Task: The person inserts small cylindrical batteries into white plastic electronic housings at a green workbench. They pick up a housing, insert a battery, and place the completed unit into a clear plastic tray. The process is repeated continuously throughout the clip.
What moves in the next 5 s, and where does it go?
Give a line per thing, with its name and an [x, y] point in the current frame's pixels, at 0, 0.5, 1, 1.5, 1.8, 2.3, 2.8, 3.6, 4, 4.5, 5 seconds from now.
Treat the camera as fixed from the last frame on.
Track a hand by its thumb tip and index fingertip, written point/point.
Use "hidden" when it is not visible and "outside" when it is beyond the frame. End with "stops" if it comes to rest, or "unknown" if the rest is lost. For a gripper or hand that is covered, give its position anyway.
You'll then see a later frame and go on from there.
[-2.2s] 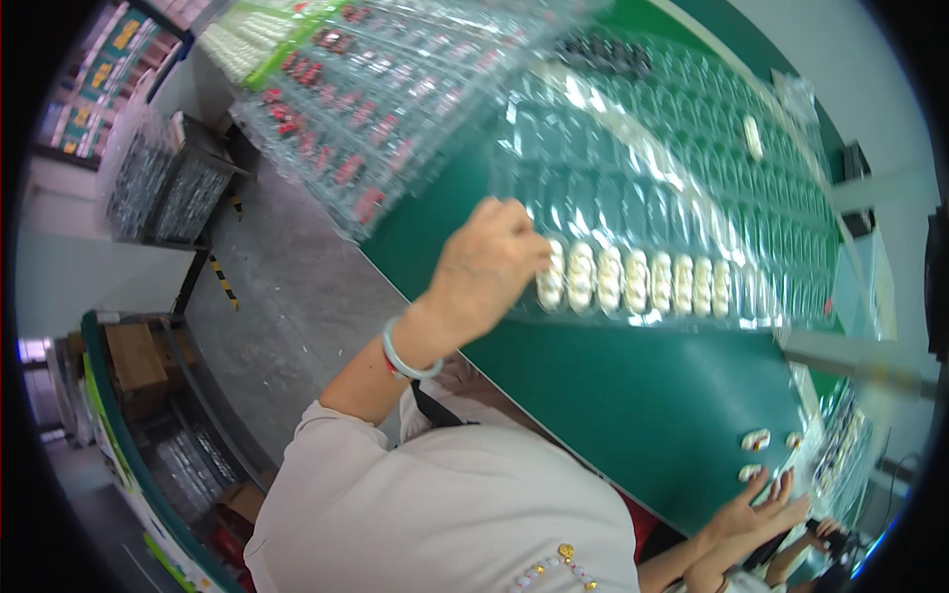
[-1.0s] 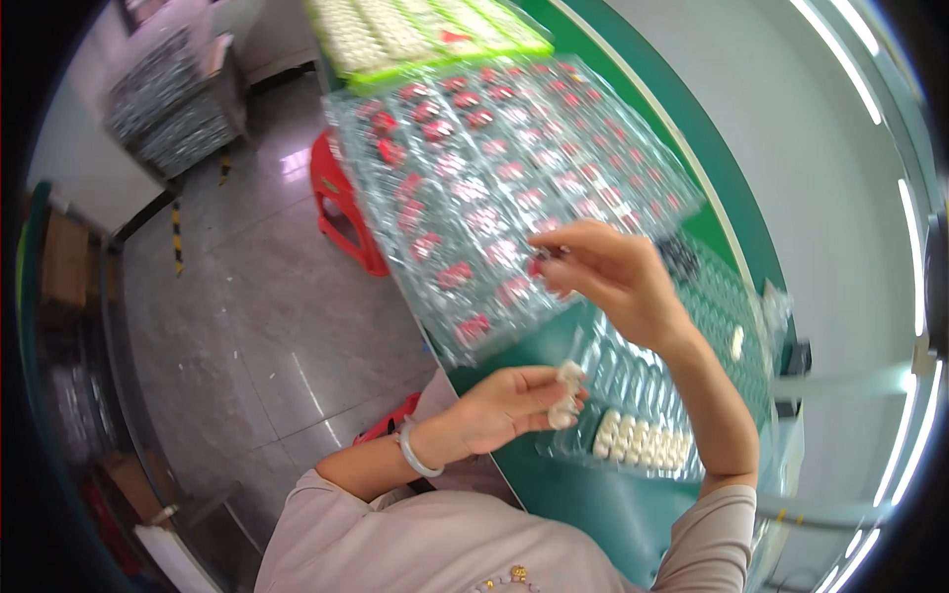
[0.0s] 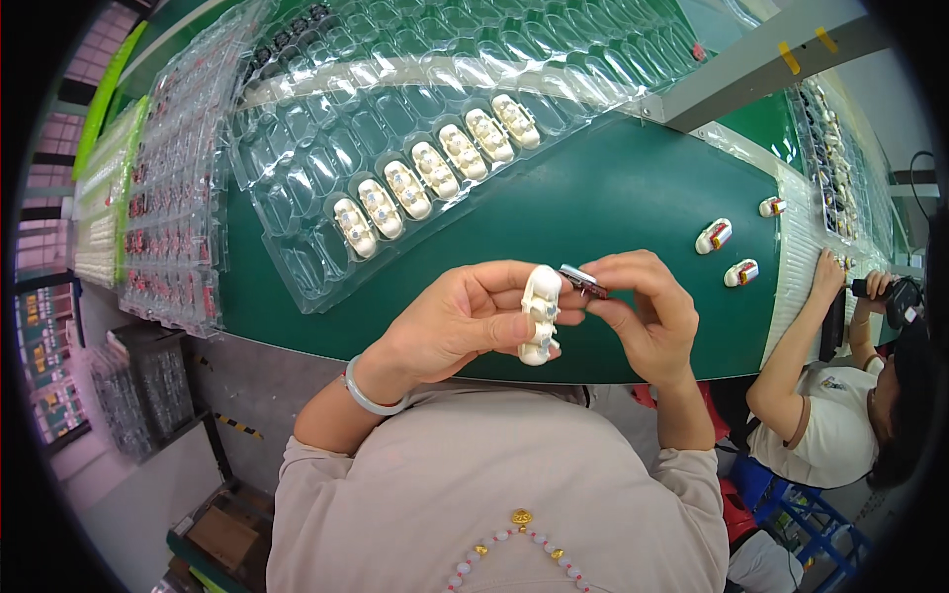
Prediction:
white plastic housing: [540, 314] [528, 323] [530, 306] [558, 301] [565, 302] [567, 302] [564, 301] [581, 301] [587, 300] [597, 298] [586, 282]
red circuit board with silver battery: [583, 282] [574, 292] [598, 299] [602, 301] [607, 299] [599, 316] [608, 311] [631, 303] [637, 295] [645, 295] [618, 289]
left hand: [540, 318]/[566, 281] [530, 333]/[556, 294] [523, 304]/[550, 278] [542, 298]/[558, 276] [543, 305]/[555, 277] [548, 326]/[554, 280] [546, 314]/[562, 274] [556, 308]/[572, 281] [555, 311]/[573, 285] [558, 313]/[575, 288] [564, 328]/[571, 272]
right hand: [582, 308]/[591, 280] [581, 319]/[568, 272] [584, 336]/[586, 283] [568, 348]/[579, 295] [566, 347]/[576, 296] [557, 354]/[567, 322] [567, 349]/[590, 308] [581, 355]/[600, 301] [583, 351]/[601, 300] [582, 353]/[598, 306] [565, 332]/[578, 305]

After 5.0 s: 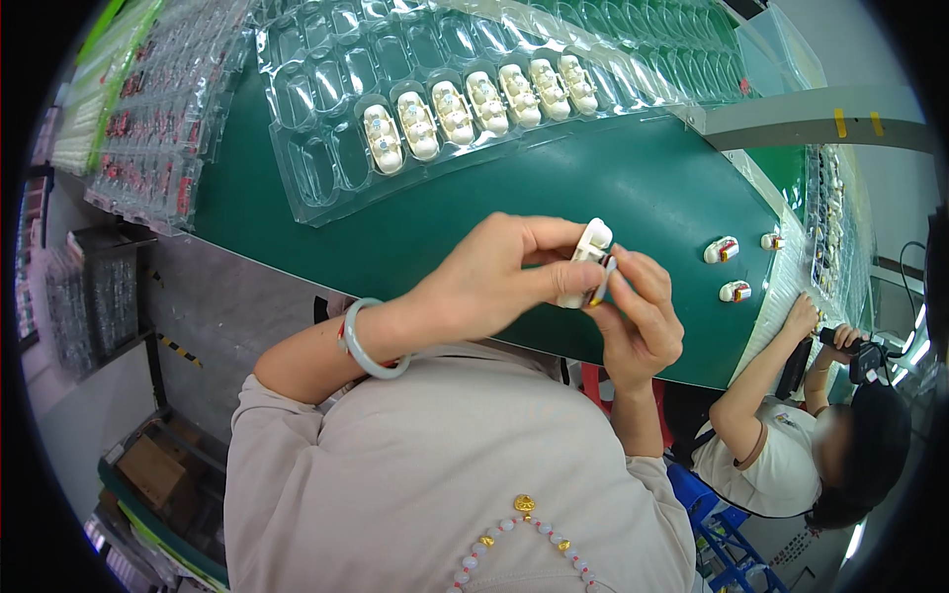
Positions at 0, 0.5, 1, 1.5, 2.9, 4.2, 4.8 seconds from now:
white plastic housing: [586, 262] [607, 278] [582, 339] [584, 330] [778, 285] stops
red circuit board with silver battery: [602, 280] [579, 296] hidden hidden [780, 285] stops
red circuit board with silver battery: hidden hidden hidden hidden hidden [148, 118] [514, 196]
left hand: [597, 294]/[606, 242] [583, 297]/[630, 251] [526, 392]/[602, 291] [558, 351]/[610, 270] [337, 184]/[349, 127] [164, 102]/[169, 89] [514, 162]/[549, 177]
right hand: [582, 302]/[610, 276] [586, 322]/[662, 247] [586, 329]/[594, 361] [590, 332]/[607, 347] [792, 287]/[803, 289] [572, 56]/[579, 32] [526, 4]/outside

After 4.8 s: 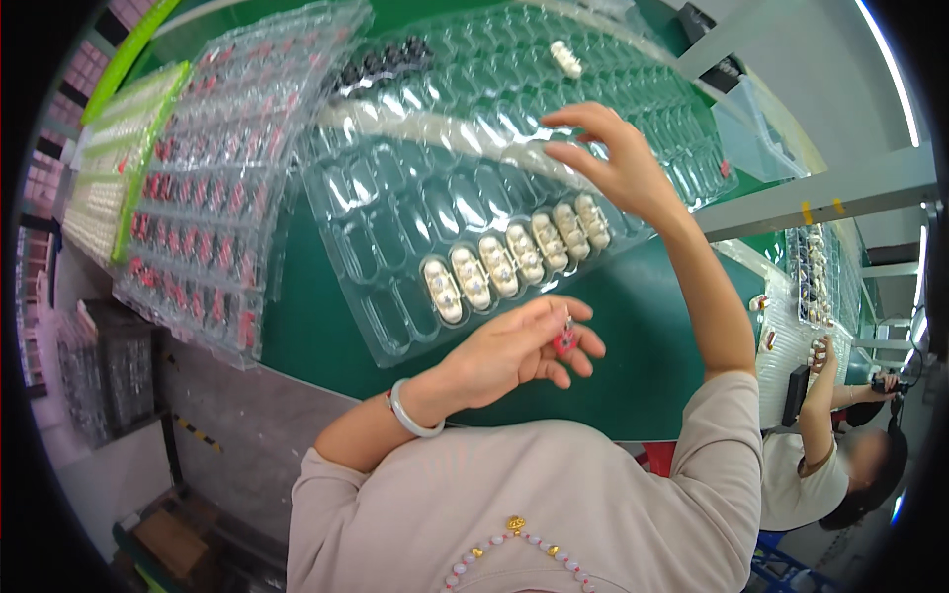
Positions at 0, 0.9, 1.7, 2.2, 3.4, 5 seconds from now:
white plastic housing: [443, 292] [443, 292] [443, 292] [454, 283] [600, 315] [602, 306]
red circuit board with silver battery: [564, 337] [607, 326] [649, 346] [613, 364] [661, 315] [624, 298]
left hand: [565, 314]/[587, 316] [610, 327]/[607, 284] [439, 296]/[431, 275] [432, 276]/[430, 266] [592, 291]/[603, 272] [603, 297]/[604, 267]
right hand: [561, 156]/[558, 125] [609, 349]/[631, 307] [666, 370]/[684, 341] [633, 394]/[611, 352] [674, 334]/[649, 297] [622, 323]/[633, 281]

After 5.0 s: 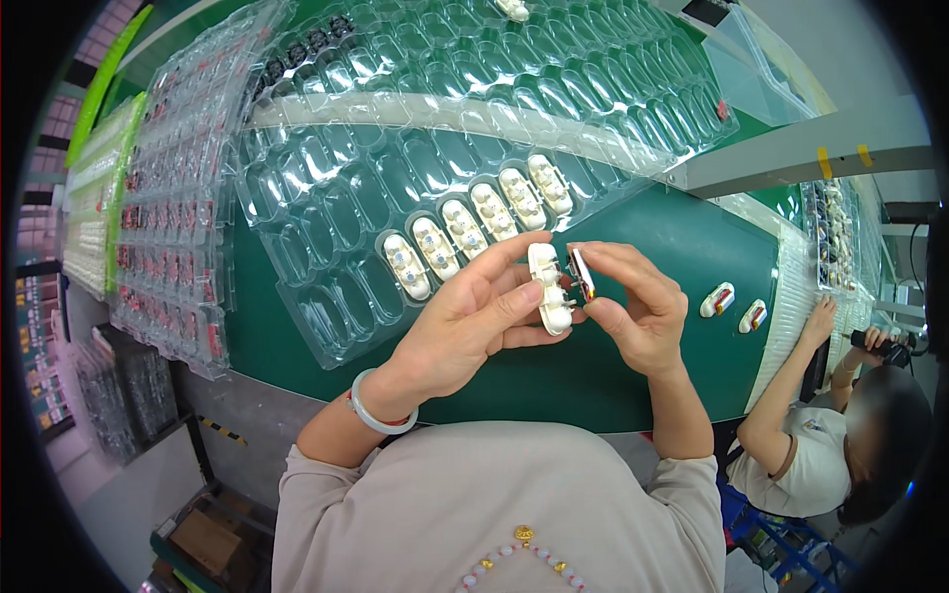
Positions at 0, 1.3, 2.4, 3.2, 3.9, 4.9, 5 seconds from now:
white plastic housing: [550, 288] [543, 280] [549, 271] [706, 364] [757, 339] stops
red circuit board with silver battery: [580, 274] [549, 297] hidden [713, 379] [759, 339] stops
red circuit board with silver battery: hidden hidden hidden hidden hidden [172, 237] [304, 334]
left hand: [539, 281]/[551, 238] [562, 322]/[549, 230] [538, 321]/[532, 235] [553, 369]/[578, 302] [300, 323]/[280, 279] [176, 272]/[199, 264] [289, 365]/[310, 342]
right hand: [579, 306]/[585, 255] [566, 313]/[569, 295] [533, 299]/[536, 269] [705, 367]/[710, 351] [778, 317]/[778, 314] [477, 346]/[505, 288] [420, 402]/[417, 357]

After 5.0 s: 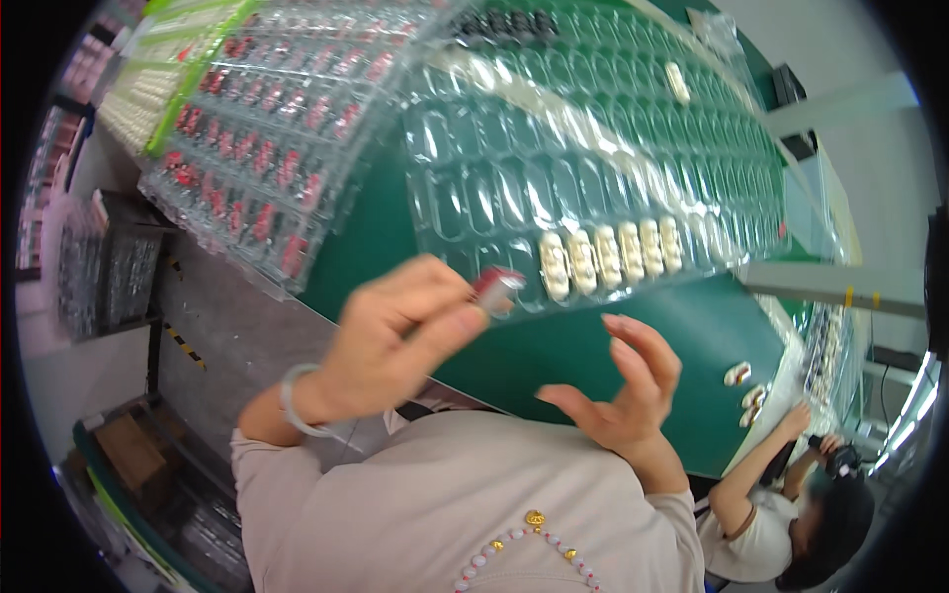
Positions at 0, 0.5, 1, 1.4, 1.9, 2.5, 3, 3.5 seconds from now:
white plastic housing: [555, 265] [555, 265] [555, 265] [561, 264] [670, 340] [654, 335] stops
red circuit board with silver battery: [495, 289] [628, 364] [672, 344] [671, 348] [709, 378] [695, 352] [685, 343] [678, 346]
left hand: [466, 315]/[491, 300] [602, 386]/[609, 368] [546, 260]/[558, 244] [541, 246]/[548, 238] [661, 363]/[673, 314] [657, 337]/[663, 312] [664, 336]/[664, 321] [665, 335]/[662, 322]
right hand: [546, 386]/[610, 343] [615, 377]/[651, 358] [676, 364]/[672, 323] [684, 365]/[666, 327] [713, 384]/[708, 362] [713, 365]/[689, 326] [682, 363]/[682, 322] [662, 371]/[687, 334]

